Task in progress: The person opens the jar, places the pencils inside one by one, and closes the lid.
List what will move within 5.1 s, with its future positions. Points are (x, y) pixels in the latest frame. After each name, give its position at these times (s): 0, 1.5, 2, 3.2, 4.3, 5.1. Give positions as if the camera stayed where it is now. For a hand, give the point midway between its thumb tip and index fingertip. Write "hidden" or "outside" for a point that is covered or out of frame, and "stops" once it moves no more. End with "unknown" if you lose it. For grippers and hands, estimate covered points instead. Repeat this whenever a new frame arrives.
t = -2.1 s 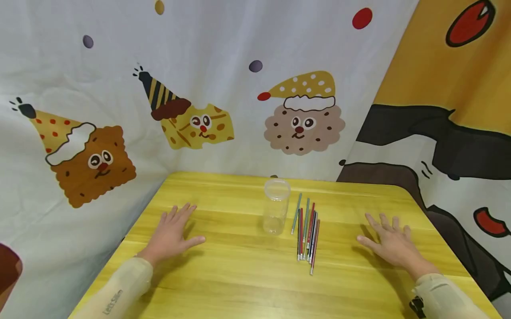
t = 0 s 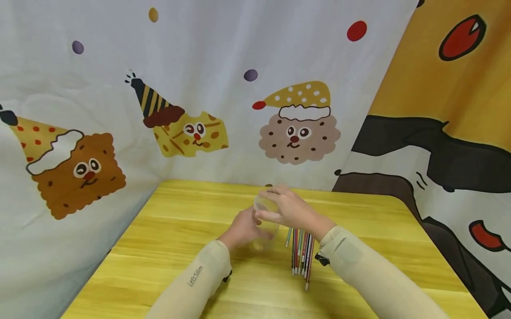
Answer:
clear round lid: (267, 200) (278, 209) (277, 211) hidden (349, 230) (349, 230)
teal pencil: (289, 232) (289, 232) (289, 232) (289, 232) (272, 219) (263, 191)
left hand: (274, 223) (275, 239) (274, 238) (268, 237) stops
right hand: (258, 204) (274, 211) (271, 210) (327, 212) (274, 208) (273, 167)

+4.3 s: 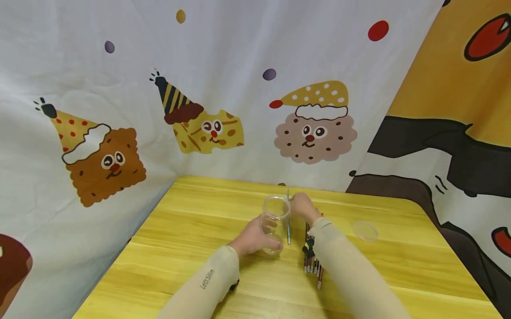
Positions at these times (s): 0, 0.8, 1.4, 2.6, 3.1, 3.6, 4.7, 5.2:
teal pencil: (288, 215) (285, 185) (272, 219) (274, 221) stops
red striped pencil: (323, 260) (323, 260) (323, 260) (323, 260) (323, 260) (323, 258) (349, 263) (344, 249)
left hand: (282, 234) (281, 233) (282, 232) (286, 206) stops
right hand: (288, 207) (291, 165) (274, 201) (282, 199) (327, 215) (329, 240) (343, 242) (337, 231)

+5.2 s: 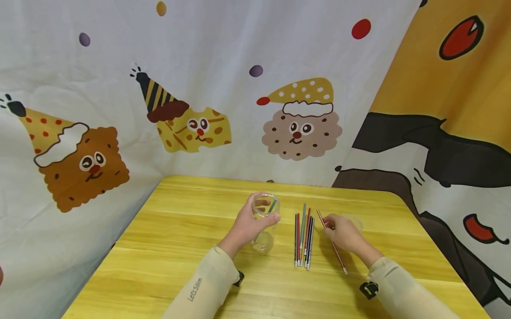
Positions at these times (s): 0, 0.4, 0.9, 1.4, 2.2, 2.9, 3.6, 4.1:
red striped pencil: (332, 242) (316, 205) (319, 177) (285, 180) (272, 210) (272, 227) (267, 222) (267, 222)
right hand: (325, 225) (317, 195) (332, 165) (293, 165) (273, 189) (270, 204) (285, 195) (298, 219)

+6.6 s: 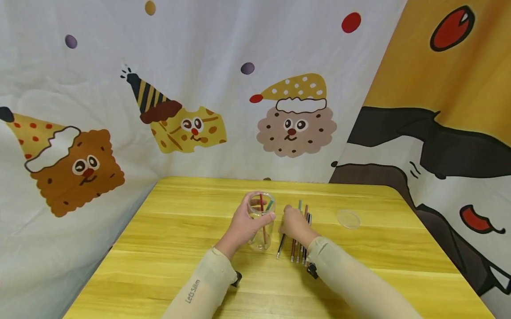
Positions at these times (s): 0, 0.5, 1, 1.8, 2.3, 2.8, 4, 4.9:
dark striped pencil: (283, 237) (280, 237) (278, 182) (259, 194) (254, 222) stops
purple striped pencil: (308, 241) (308, 241) (308, 241) (308, 241) (308, 241) (308, 241) (318, 243) (312, 163)
right hand: (284, 222) (279, 225) (280, 179) (257, 186) (261, 186) (314, 198) (322, 226) (324, 137)

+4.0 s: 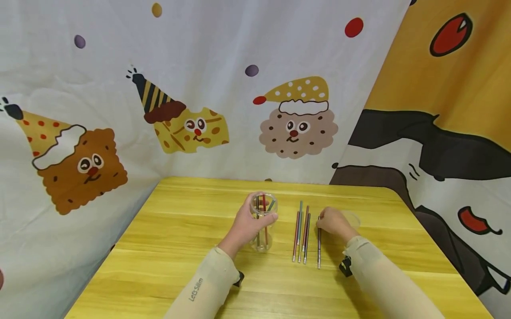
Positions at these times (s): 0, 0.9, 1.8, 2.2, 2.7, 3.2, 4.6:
purple striped pencil: (319, 243) (317, 163) (262, 219) (264, 223) (265, 220) (265, 220) hidden
black pencil: (307, 238) (307, 238) (307, 238) (307, 238) (307, 238) (307, 237) (270, 190)
right hand: (323, 226) (328, 138) (259, 197) (258, 198) (302, 199) (311, 217) (271, 172)

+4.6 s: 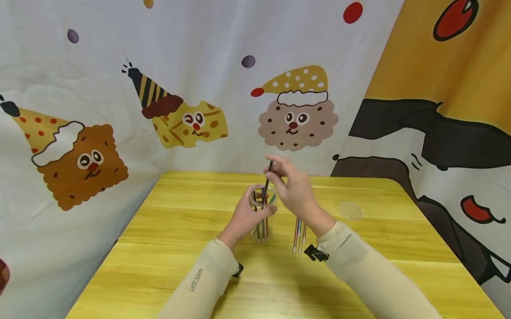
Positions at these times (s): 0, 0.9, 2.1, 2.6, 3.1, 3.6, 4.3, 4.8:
black pencil: (267, 183) (259, 217) stops
right hand: (268, 166) (256, 196) (271, 180) (275, 193) (278, 208) (278, 212) (281, 214) (283, 214)

